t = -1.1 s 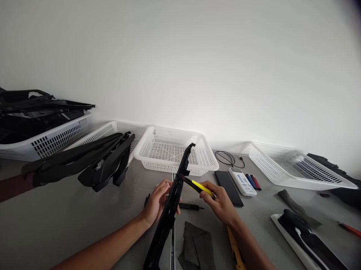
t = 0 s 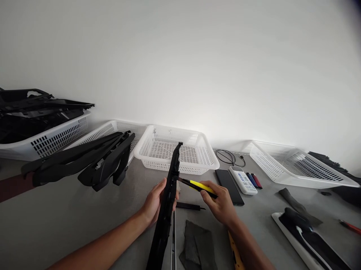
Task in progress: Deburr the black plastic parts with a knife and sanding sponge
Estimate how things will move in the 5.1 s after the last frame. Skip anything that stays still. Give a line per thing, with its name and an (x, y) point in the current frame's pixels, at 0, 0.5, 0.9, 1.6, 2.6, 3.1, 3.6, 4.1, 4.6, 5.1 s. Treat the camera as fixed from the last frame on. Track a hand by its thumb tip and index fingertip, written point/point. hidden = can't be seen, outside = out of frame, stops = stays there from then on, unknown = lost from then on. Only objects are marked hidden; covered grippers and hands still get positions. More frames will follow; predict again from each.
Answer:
long black plastic trim part: (167, 208) (160, 213) (159, 216) (160, 218) (161, 218) (161, 218) (162, 217) stops
yellow and black utility knife: (199, 186) (204, 187) (211, 193) (203, 188) (210, 174) (211, 177) (201, 186) (206, 178) (204, 178) (198, 187)
left hand: (168, 177)/(176, 186) (172, 182)/(176, 200) (174, 186)/(175, 209) (172, 188)/(184, 199) (174, 188)/(178, 202) (174, 188)/(178, 204) (173, 186)/(174, 206) (174, 185)/(177, 204) (173, 185)/(183, 199) (172, 184)/(186, 191)
right hand: (202, 190)/(197, 187) (206, 189)/(202, 188) (205, 191)/(208, 193) (201, 185)/(204, 193) (215, 175)/(213, 183) (208, 179)/(208, 177) (204, 184)/(201, 192) (209, 178)/(206, 182) (204, 181)/(204, 180) (203, 183)/(204, 199)

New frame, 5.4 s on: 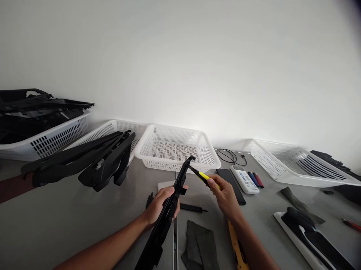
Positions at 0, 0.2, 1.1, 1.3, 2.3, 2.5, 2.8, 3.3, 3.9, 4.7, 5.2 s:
long black plastic trim part: (166, 215) (166, 214) (172, 207) (173, 205) (174, 199) (174, 198) (173, 197) (174, 195) (180, 174) (181, 175) (179, 174)
yellow and black utility knife: (204, 178) (206, 178) (212, 183) (210, 186) (205, 183) (205, 181) (202, 192) (198, 192) (199, 184) (200, 188) (200, 188)
left hand: (174, 185)/(188, 188) (174, 185)/(189, 189) (180, 194)/(179, 199) (181, 194)/(181, 197) (181, 195)/(186, 187) (181, 193)/(184, 184) (181, 192)/(184, 182) (181, 193)/(183, 189) (181, 194)/(186, 185) (182, 196)/(186, 186) (183, 198)/(184, 186)
right hand: (208, 178)/(204, 182) (207, 178)/(205, 177) (214, 184)/(211, 185) (212, 186)/(211, 188) (207, 183)/(205, 188) (204, 184)/(204, 180) (200, 193)/(196, 191) (202, 191)/(200, 199) (200, 188)/(199, 182) (206, 188)/(204, 196) (202, 193)/(199, 186)

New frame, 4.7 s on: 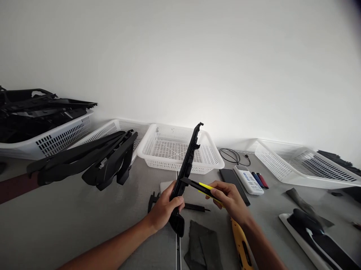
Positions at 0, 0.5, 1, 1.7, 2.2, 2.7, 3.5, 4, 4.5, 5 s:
long black plastic trim part: (184, 175) (181, 173) (183, 172) (181, 166) (183, 167) (186, 167) (177, 157) (186, 157) stops
left hand: (184, 196)/(189, 186) (186, 198)/(187, 186) (185, 199)/(188, 187) (187, 194)/(188, 182) (173, 181)/(185, 199) (191, 204)/(183, 174) (183, 190)/(179, 172) (188, 200)/(173, 170) (187, 199)/(172, 170) (186, 197)/(173, 170)
right hand: (210, 188)/(207, 196) (205, 193)/(202, 186) (208, 187)/(203, 189) (206, 189)/(203, 185) (202, 195)/(199, 197) (205, 185)/(201, 181) (207, 193)/(201, 194) (206, 187)/(200, 187) (202, 189)/(197, 183) (203, 192)/(198, 194)

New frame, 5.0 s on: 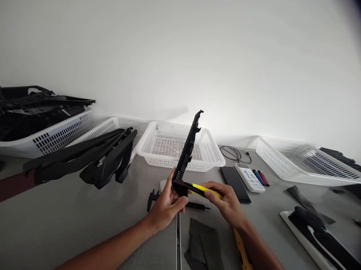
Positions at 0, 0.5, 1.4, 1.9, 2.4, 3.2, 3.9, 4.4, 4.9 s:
long black plastic trim part: (186, 156) (185, 157) (186, 156) (186, 155) (185, 155) (189, 159) (191, 159) (191, 169) (188, 167)
yellow and black utility knife: (199, 190) (201, 185) (203, 198) (202, 196) (204, 189) (203, 186) (204, 179) (200, 187) (201, 186)
left hand: (186, 195)/(173, 168) (186, 196)/(174, 167) (186, 197)/(179, 170) (187, 197)/(178, 171) (189, 199)/(178, 170) (190, 199)/(175, 169) (189, 199)/(177, 169) (181, 188)/(181, 174) (180, 187)/(185, 181)
right hand: (203, 190)/(198, 193) (202, 189)/(197, 183) (208, 198)/(203, 202) (207, 194)/(203, 199) (207, 189)/(204, 192) (205, 187)/(198, 186) (208, 181)/(203, 180) (203, 188)/(197, 189) (206, 186)/(200, 185)

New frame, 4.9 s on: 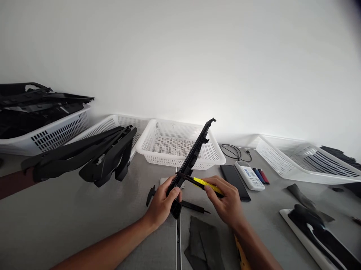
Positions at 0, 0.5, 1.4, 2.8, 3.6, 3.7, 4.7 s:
long black plastic trim part: (188, 165) (188, 168) (182, 169) (181, 188) (175, 203) (174, 206) (175, 208)
left hand: (180, 185)/(185, 179) (181, 189)/(185, 177) (182, 191)/(184, 174) (185, 197)/(188, 186) (180, 184)/(179, 185) (180, 184)/(178, 187) (180, 188)/(184, 202)

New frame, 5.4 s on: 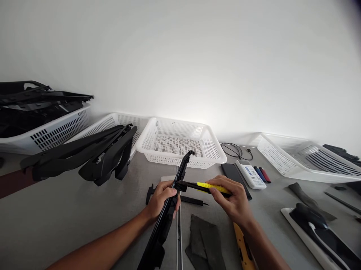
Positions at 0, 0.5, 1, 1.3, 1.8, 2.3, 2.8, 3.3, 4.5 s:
long black plastic trim part: (167, 213) (168, 212) (169, 212) (169, 211) (169, 211) (169, 211) (173, 207) (173, 203) (176, 195)
yellow and black utility knife: (206, 187) (207, 179) (209, 174) (209, 174) (208, 174) (206, 173) (208, 171) (209, 174) (204, 172)
left hand: (179, 190)/(179, 195) (178, 180)/(182, 174) (178, 181)/(184, 173) (178, 182)/(182, 172) (177, 180)/(181, 171) (177, 180)/(182, 172) (185, 190)/(189, 181) (184, 187)/(188, 177) (185, 191)/(182, 170)
right hand: (210, 186)/(204, 186) (210, 179)/(206, 178) (210, 178)/(208, 171) (211, 177)/(207, 172) (208, 177)/(206, 171) (212, 175)/(205, 172) (209, 178)/(206, 168) (212, 175)/(207, 174) (208, 180)/(206, 171)

